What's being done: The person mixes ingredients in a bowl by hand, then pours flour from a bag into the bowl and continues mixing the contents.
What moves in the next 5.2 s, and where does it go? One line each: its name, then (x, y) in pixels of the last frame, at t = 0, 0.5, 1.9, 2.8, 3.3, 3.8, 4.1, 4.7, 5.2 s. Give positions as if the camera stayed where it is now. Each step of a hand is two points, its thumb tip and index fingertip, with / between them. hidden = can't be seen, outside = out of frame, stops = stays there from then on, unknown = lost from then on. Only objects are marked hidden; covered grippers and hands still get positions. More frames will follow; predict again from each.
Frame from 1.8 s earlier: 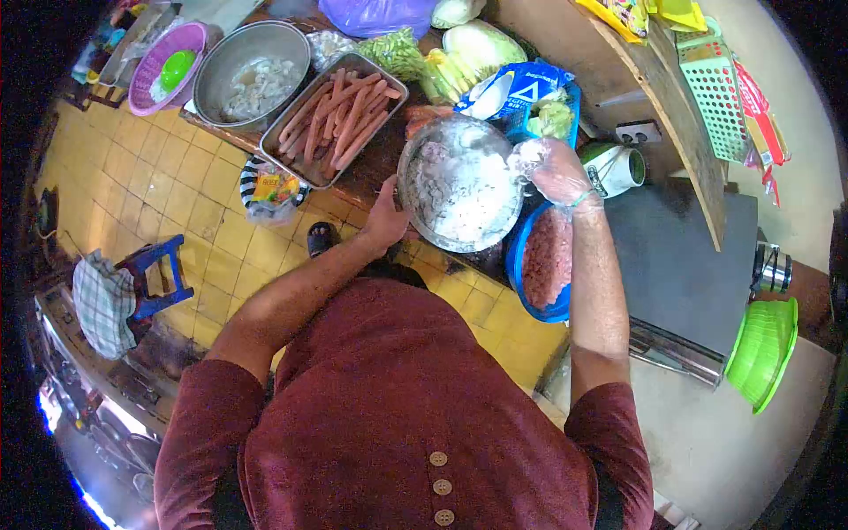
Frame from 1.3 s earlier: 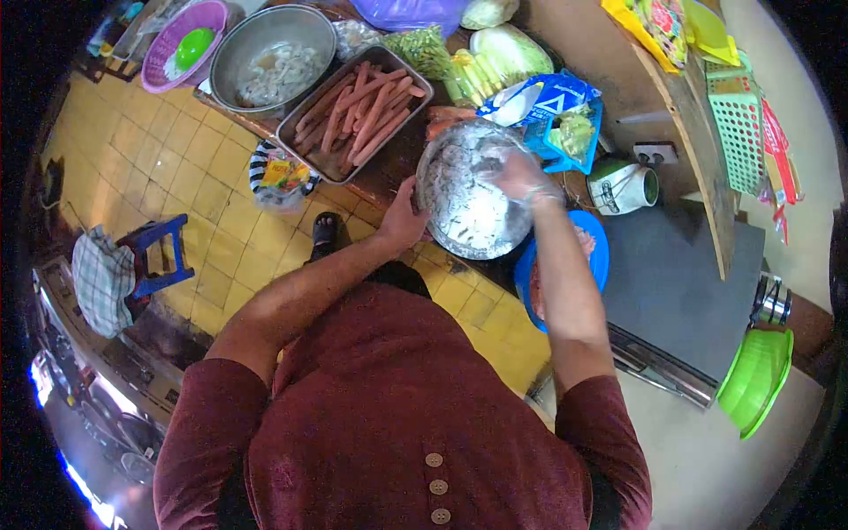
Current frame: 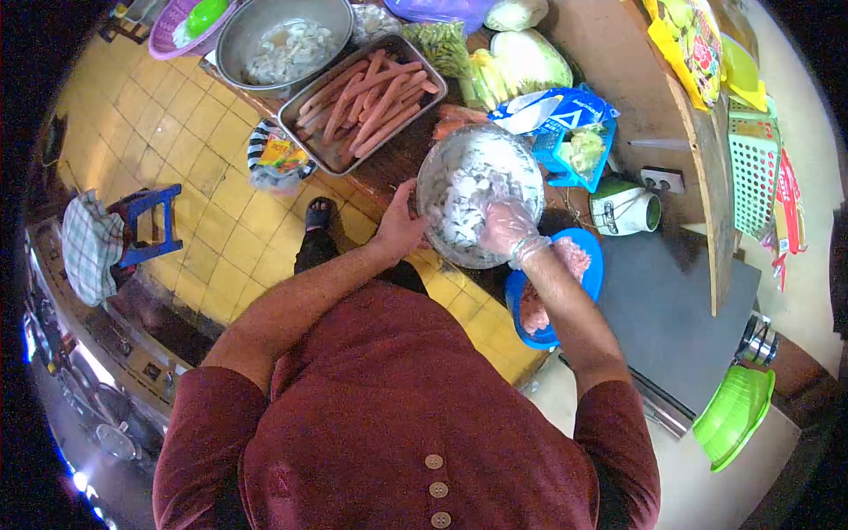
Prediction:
right hand: (473, 228)/(472, 186) (488, 183)/(485, 164) (521, 201)/(524, 175) (522, 178)/(529, 164) (508, 194)/(512, 173) (500, 214)/(512, 204) (435, 206)/(459, 213) (517, 186)/(512, 174) (500, 171)/(514, 157)

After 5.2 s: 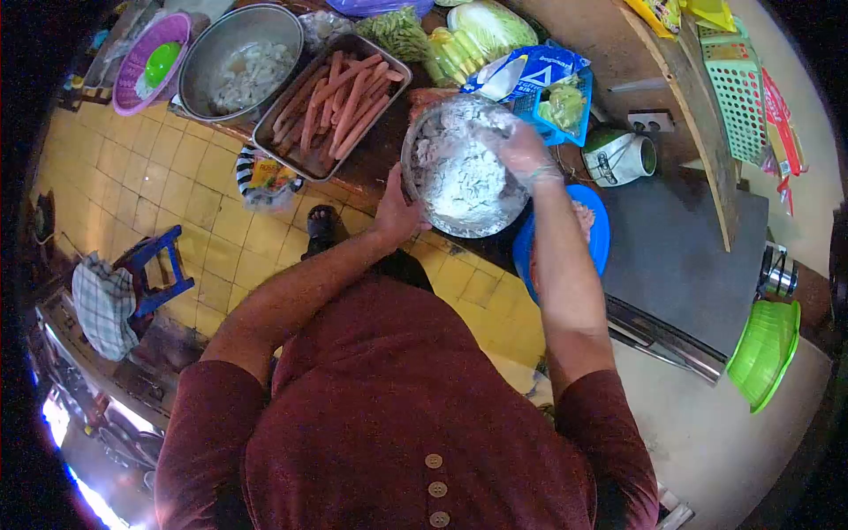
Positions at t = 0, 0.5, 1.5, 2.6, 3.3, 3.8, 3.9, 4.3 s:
right hand: (481, 142)/(493, 126) (488, 162)/(486, 149) (507, 170)/(501, 138) (468, 199)/(482, 167) (492, 175)/(493, 150) (483, 174)/(472, 152) (491, 159)/(483, 143) (429, 176)/(432, 150)

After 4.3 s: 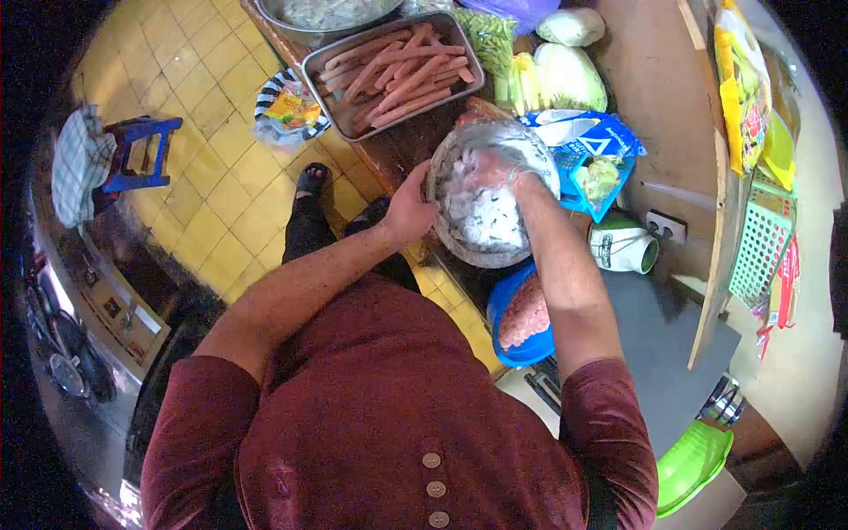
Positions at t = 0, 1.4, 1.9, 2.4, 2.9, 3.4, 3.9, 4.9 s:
right hand: (453, 187)/(464, 163) (533, 203)/(538, 179) (568, 195)/(575, 190) (569, 202)/(568, 190) (492, 194)/(513, 189) (547, 194)/(558, 182) (568, 190)/(579, 173) (544, 206)/(555, 185)

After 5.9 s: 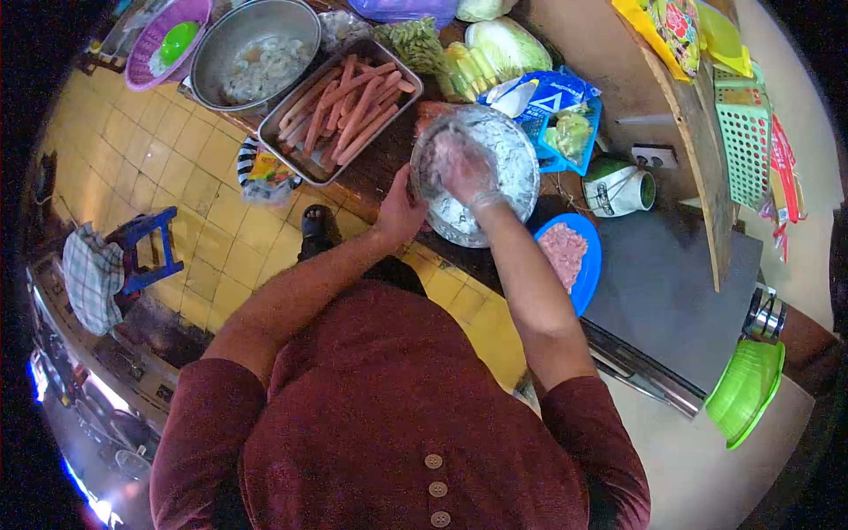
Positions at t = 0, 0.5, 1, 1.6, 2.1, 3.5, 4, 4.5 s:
right hand: (439, 158)/(444, 135) (509, 194)/(506, 181) (475, 181)/(482, 165) (524, 169)/(522, 153) (492, 181)/(501, 176) (459, 203)/(459, 171) (491, 176)/(502, 153) (519, 176)/(520, 166)

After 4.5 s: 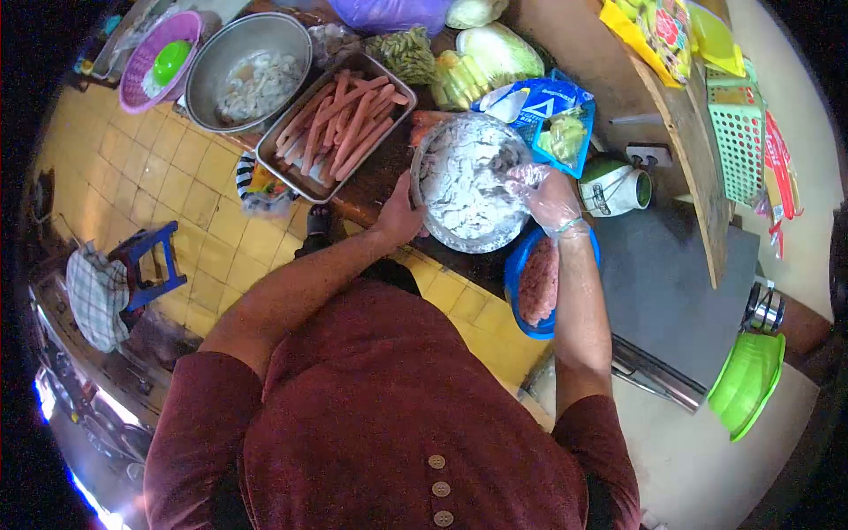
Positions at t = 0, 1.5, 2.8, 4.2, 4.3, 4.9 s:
right hand: (514, 185)/(515, 174) (469, 205)/(465, 176) (454, 206)/(468, 164) (461, 207)/(492, 173) (471, 192)/(496, 167) (528, 181)/(531, 172)

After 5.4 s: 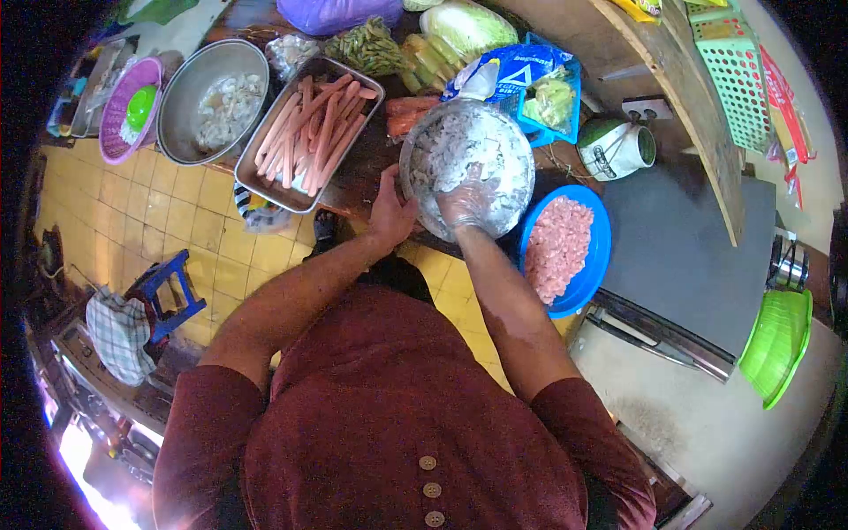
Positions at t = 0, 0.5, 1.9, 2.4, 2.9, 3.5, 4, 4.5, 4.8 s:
right hand: (439, 193)/(485, 158) (506, 174)/(508, 148) (539, 150)/(537, 129) (459, 184)/(466, 155) (520, 167)/(514, 152) (586, 158)/(583, 144) (668, 158)/(669, 126) (455, 119)/(471, 101) (446, 185)/(443, 153)

